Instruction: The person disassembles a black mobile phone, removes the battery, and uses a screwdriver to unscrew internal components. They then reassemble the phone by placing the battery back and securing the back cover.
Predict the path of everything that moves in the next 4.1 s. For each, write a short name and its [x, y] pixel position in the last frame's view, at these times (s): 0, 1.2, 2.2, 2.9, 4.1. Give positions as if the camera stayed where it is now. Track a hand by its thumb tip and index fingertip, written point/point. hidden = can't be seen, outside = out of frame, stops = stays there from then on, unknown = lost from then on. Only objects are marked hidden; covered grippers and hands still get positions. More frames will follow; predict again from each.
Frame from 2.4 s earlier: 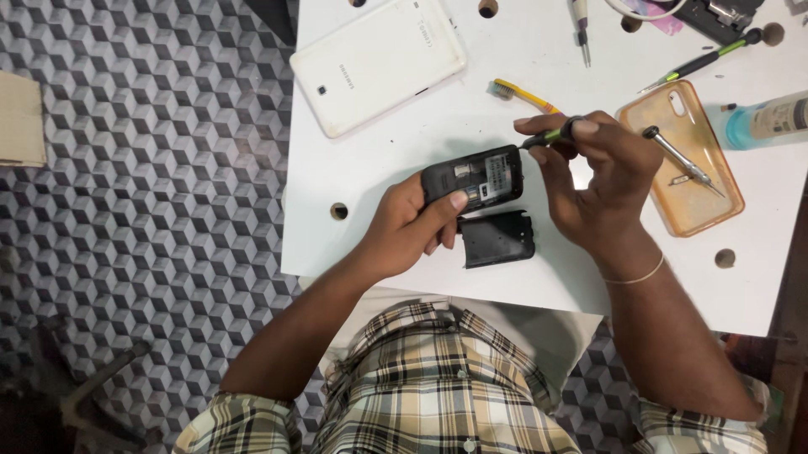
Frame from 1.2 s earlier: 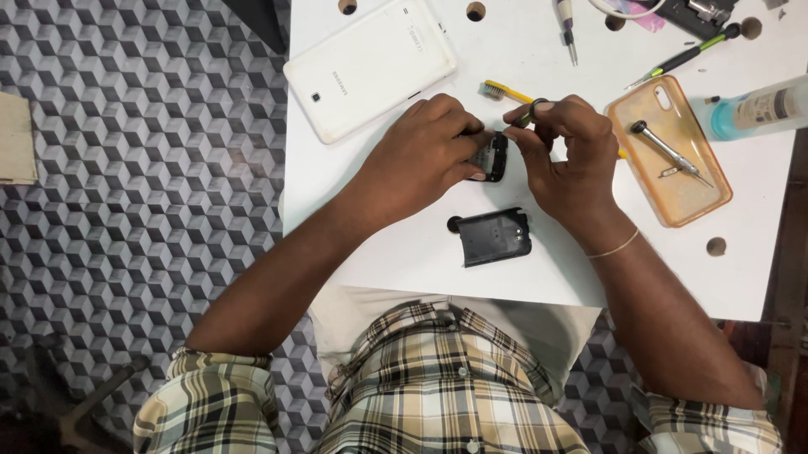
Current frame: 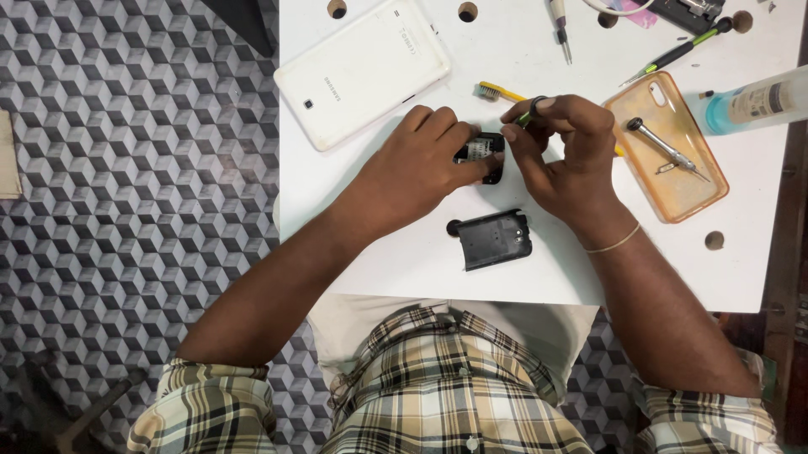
right hand: [509, 125]/[549, 105] [506, 130]/[550, 107] [511, 131]/[554, 107] [516, 134]/[550, 105] [504, 144]/[540, 115]

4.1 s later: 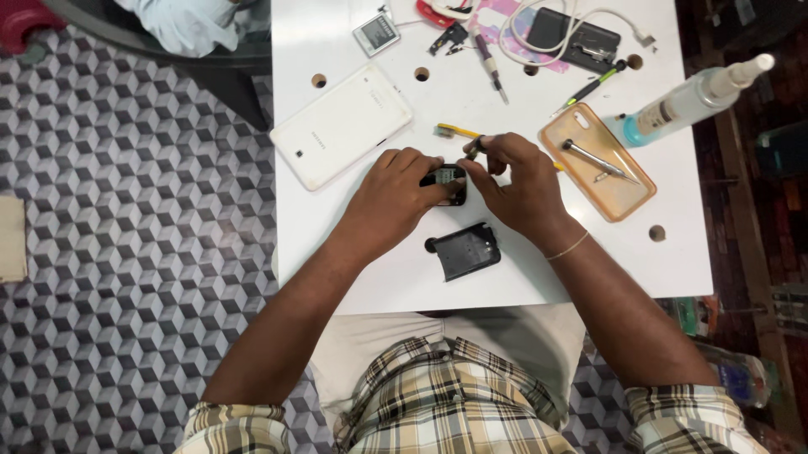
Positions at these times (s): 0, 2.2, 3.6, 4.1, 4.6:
thick green and black screwdriver: [472, 150] hidden [605, 135] stops
left hand: [438, 199]/[452, 191] [439, 193]/[460, 177] [457, 200]/[453, 156] stops
right hand: [464, 166]/[487, 140] [466, 5]/[469, 9] [479, 177]/[476, 162] [477, 175]/[471, 165] [475, 173]/[468, 165]

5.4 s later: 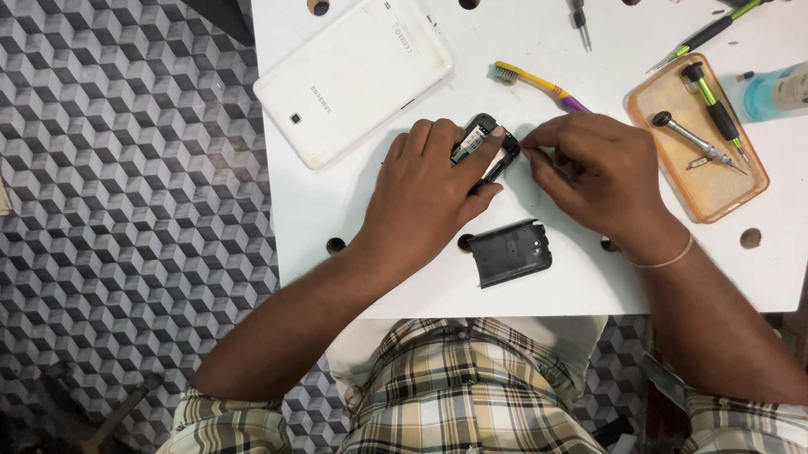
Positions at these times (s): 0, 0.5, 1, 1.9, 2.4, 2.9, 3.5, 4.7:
left hand: [495, 191]/[496, 135] [494, 199]/[486, 166] [491, 181]/[470, 164] [493, 184]/[471, 167] [493, 185]/[467, 169] [488, 184]/[471, 166] [491, 182]/[492, 144] [506, 188]/[513, 188]
right hand: [530, 154]/[535, 145] [520, 173]/[519, 159] [520, 172]/[521, 153] [520, 184]/[518, 175] [513, 183]/[512, 171] [528, 187]/[513, 163] [599, 111]/[620, 111] [534, 187]/[563, 163]

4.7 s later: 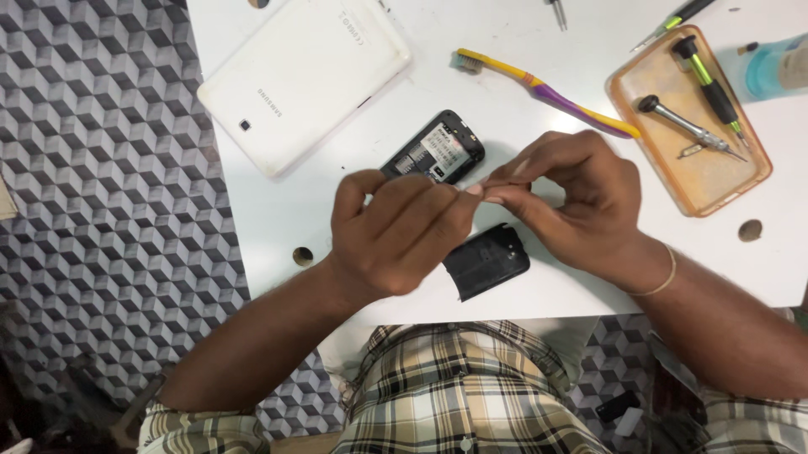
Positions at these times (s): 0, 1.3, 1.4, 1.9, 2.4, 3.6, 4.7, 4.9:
silver precision screwdriver: [688, 127] [606, 163] [608, 168] [614, 165] [616, 169] [619, 126] [480, 157] [484, 153]
left hand: [464, 193]/[470, 194] [468, 206]/[469, 196] [469, 208]/[469, 197] [471, 211]/[472, 200] [471, 202]/[469, 191] [438, 166]/[435, 152] [422, 183]/[421, 133] [423, 181]/[422, 132]
right hand: [495, 190]/[523, 163] [592, 168]/[665, 108] [594, 169]/[682, 110] [600, 174]/[703, 113] [571, 176]/[701, 124] [564, 160]/[696, 80] [470, 184]/[520, 116] [469, 186]/[519, 115]

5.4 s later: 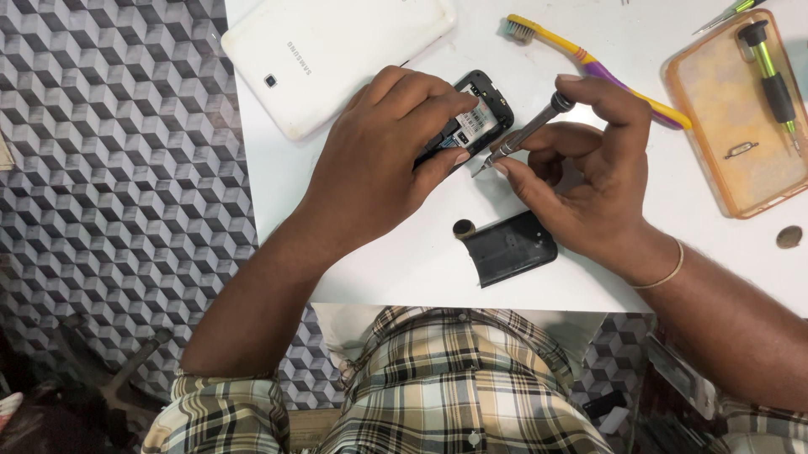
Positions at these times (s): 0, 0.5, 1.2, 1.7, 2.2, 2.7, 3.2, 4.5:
silver precision screwdriver: [525, 131] [540, 129] [608, 82] [605, 75] [599, 75] [599, 76] [599, 77] [581, 87]
left hand: [463, 158]/[470, 104] [464, 159]/[468, 106] [468, 177]/[481, 117] [469, 178]/[482, 115] [470, 175]/[497, 124] [469, 176]/[498, 124] [469, 176]/[498, 124] [458, 180]/[494, 132]
right hand: [508, 163]/[574, 90] [517, 159]/[594, 87] [573, 118]/[686, 47] [576, 116]/[685, 37] [569, 113]/[670, 39] [570, 112]/[673, 39] [570, 106]/[674, 34] [553, 123]/[636, 56]

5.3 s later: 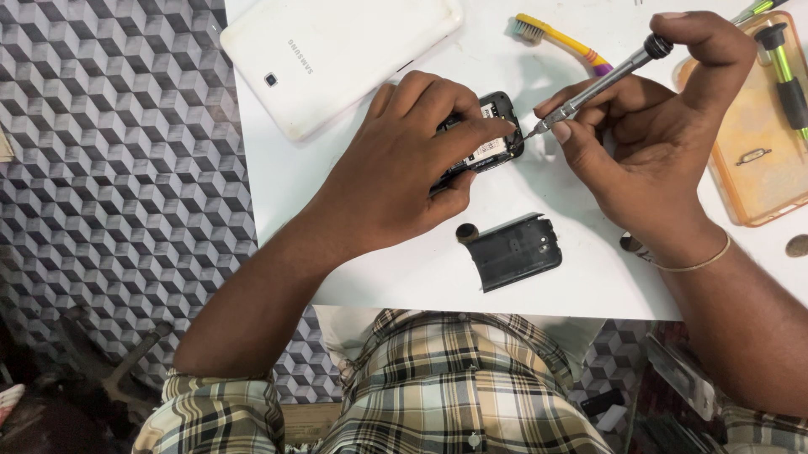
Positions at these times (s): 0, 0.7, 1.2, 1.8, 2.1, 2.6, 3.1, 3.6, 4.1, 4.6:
left hand: [467, 179]/[503, 131] [468, 176]/[500, 151] [468, 179]/[503, 155] [468, 179]/[502, 157] [469, 179]/[503, 157] [469, 179]/[504, 157] [467, 182]/[495, 153] [484, 194]/[480, 160] [482, 180]/[466, 158] [478, 182]/[465, 160]
right hand: [564, 122]/[655, 55] [567, 126]/[656, 57] [568, 124]/[655, 56] [565, 124]/[655, 57] [566, 127]/[656, 56] [569, 125]/[656, 55] [564, 135]/[649, 63] [557, 139]/[638, 63] [559, 139]/[638, 67] [563, 138]/[648, 68]

